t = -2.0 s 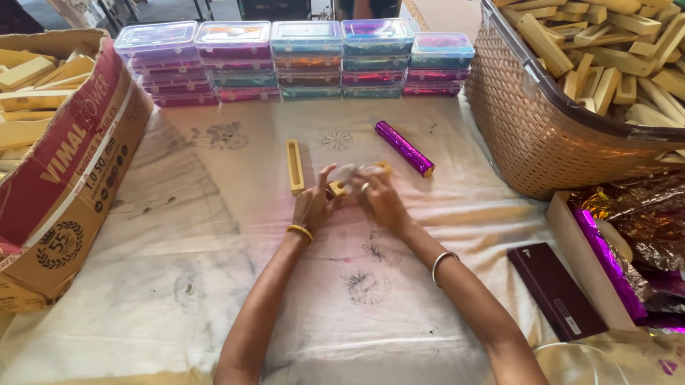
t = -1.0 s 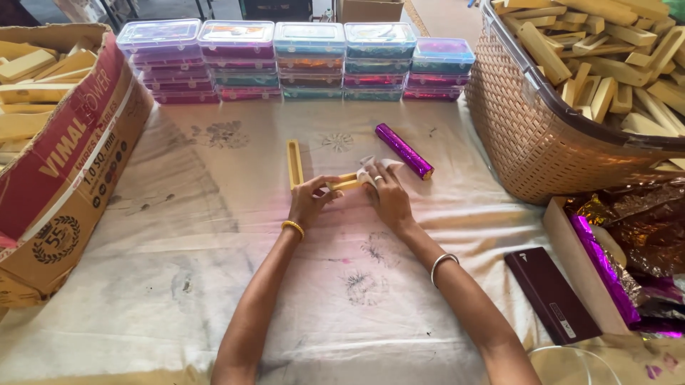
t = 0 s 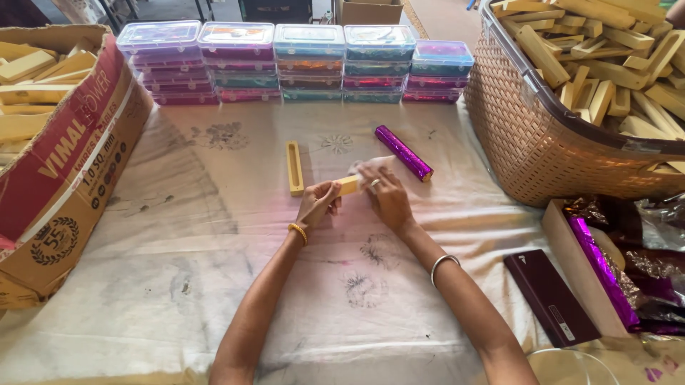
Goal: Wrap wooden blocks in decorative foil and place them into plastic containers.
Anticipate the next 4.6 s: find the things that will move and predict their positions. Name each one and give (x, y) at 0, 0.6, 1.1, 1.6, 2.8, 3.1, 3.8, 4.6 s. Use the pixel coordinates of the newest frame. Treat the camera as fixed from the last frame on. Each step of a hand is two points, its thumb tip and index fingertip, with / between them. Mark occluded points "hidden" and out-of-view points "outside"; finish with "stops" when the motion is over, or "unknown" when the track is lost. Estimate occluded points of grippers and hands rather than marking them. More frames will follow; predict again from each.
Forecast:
grooved wooden block: (351, 184) (336, 172) (358, 182) (332, 175) (354, 191) (347, 191) (346, 188) (343, 197)
small white cloth: (371, 171) (381, 159) (393, 165) (372, 173) (359, 197) (382, 183) (481, 131) (465, 172)
left hand: (337, 183)/(341, 197) (306, 163)/(319, 181) (335, 175)/(345, 189) (328, 173)/(325, 162) (352, 204)/(346, 184) (353, 203)/(343, 185) (353, 201)/(342, 185) (309, 190)/(287, 171)
right hand: (365, 185)/(360, 167) (387, 172)/(387, 151) (397, 170)/(394, 159) (381, 188)/(377, 168) (360, 201)/(351, 189) (382, 187)/(377, 176) (431, 161)/(455, 138) (364, 203)/(381, 194)

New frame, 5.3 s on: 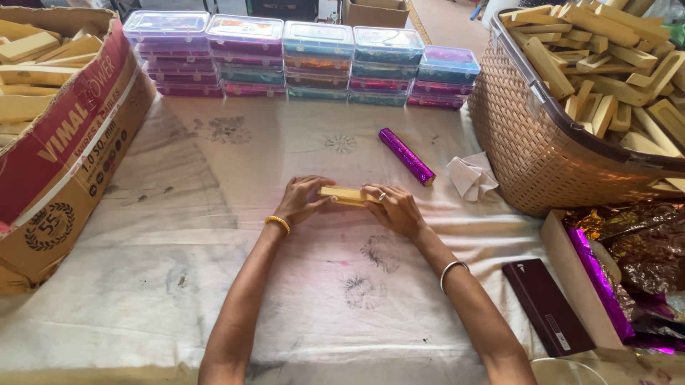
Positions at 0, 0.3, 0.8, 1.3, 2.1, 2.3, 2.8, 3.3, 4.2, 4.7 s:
grooved wooden block: (347, 191) (347, 189) (356, 202) (344, 208) (349, 206) stops
copper and silver foil sheet: (645, 248) (645, 248) (645, 248) (661, 252) (516, 150) (480, 125) (366, 169) (386, 183) (332, 175) (357, 158)
left hand: (335, 199)/(330, 180) (336, 206)/(334, 190) (330, 201)/(329, 181) (331, 199)/(328, 179) (335, 198)/(326, 172) (339, 184)/(326, 157) (326, 169)/(319, 151) (380, 217)/(386, 199) (328, 165)/(316, 153) (329, 165)/(323, 156)
right hand: (364, 203)/(365, 189) (367, 202)/(361, 192) (402, 172)/(415, 156) (624, 203)/(684, 225) unknown

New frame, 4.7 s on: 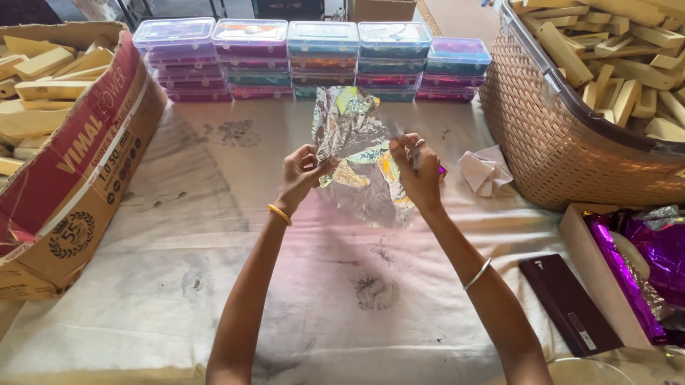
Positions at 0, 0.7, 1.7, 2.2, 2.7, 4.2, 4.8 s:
grooved wooden block: (351, 192) (351, 192) (368, 192) (405, 140) (369, 174) (357, 163) (358, 164)
grooved wooden block: (340, 206) (340, 206) (369, 202) (403, 149) (371, 182) (358, 172) (359, 173)
copper and silver foil sheet: (359, 155) (345, 193) (304, 177) (317, 180) (363, 205) (361, 199) (362, 198)
left hand: (333, 162)/(327, 154) (366, 214)/(351, 164) (319, 193)/(284, 161) (344, 201)/(325, 167) (413, 246)/(391, 202) (325, 211)/(328, 159) (309, 201)/(335, 165)
right hand: (391, 145)/(394, 143) (374, 181)/(391, 165) (382, 204)/(379, 182) (421, 165)/(425, 145) (386, 187)/(386, 166) (367, 175)/(370, 158) (365, 172)/(368, 155)

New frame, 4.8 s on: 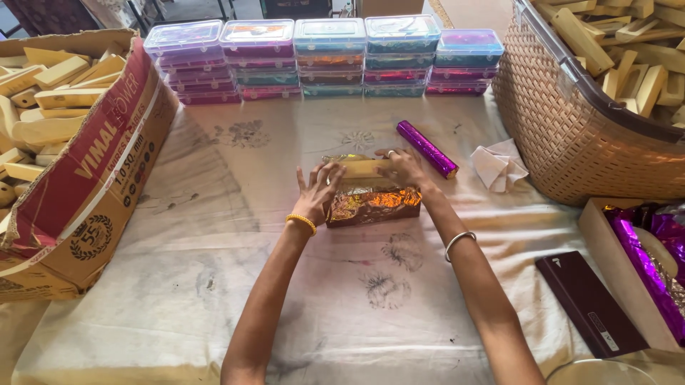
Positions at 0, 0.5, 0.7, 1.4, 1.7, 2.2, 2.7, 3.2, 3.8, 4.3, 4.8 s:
grooved wooden block: (364, 167) (361, 170) (356, 171) (365, 173) (372, 180) (361, 192) hidden hidden hidden hidden hidden
left hand: (317, 202)/(343, 165) (324, 195)/(339, 173) (372, 217)/(369, 204) (375, 218)/(358, 157) (373, 216)/(360, 162) (364, 214)/(366, 200) (373, 223)/(372, 195) (372, 205)/(359, 168) (364, 204)/(361, 181) (368, 202)/(360, 173) (361, 213)/(360, 214)
right hand: (374, 171)/(377, 154) (374, 179)/(378, 162) (373, 187)/(377, 162) (375, 189)/(378, 164) (371, 185)/(378, 164) (373, 190)/(374, 165) (376, 192)/(376, 173) (379, 184)/(380, 162) (376, 185)/(381, 165) (372, 186)/(374, 165) (380, 193)/(377, 168)

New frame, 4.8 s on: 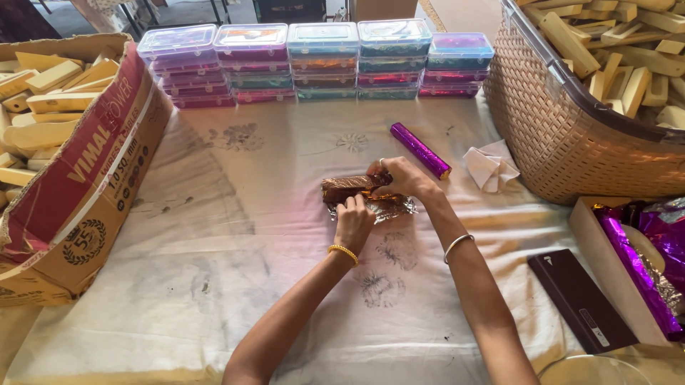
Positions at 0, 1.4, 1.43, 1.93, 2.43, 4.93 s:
copper and silver foil sheet: (362, 191) (357, 183) (356, 184) (356, 182) (359, 187) (366, 169)
left hand: (356, 213)/(355, 215) (354, 201)/(355, 195) (354, 200)/(355, 194) (352, 199)/(357, 174) (357, 205)/(358, 202) (364, 203)/(362, 199)

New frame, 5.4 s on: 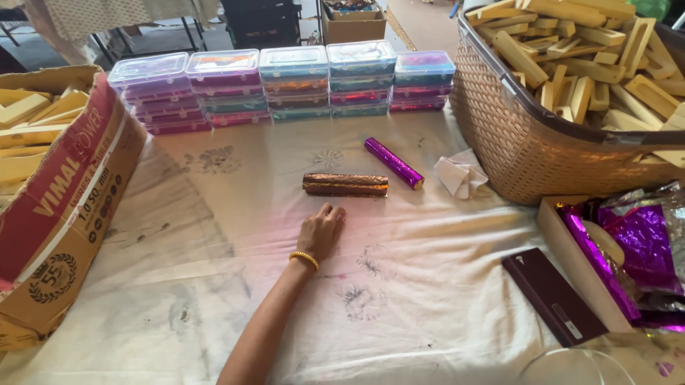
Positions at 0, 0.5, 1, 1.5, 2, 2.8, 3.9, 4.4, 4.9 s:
clear plastic hinged container: hidden (562, 334) (412, 127) (336, 181) (328, 167) (324, 188) (310, 189) (288, 185) (270, 186)
left hand: (344, 219)/(342, 215) (345, 218)/(341, 215) (340, 220)/(336, 204) (319, 199)/(281, 178) (316, 198)/(301, 178) (293, 193)/(304, 180) (276, 184)/(276, 170) (255, 186)/(238, 187) (265, 190)/(226, 187)

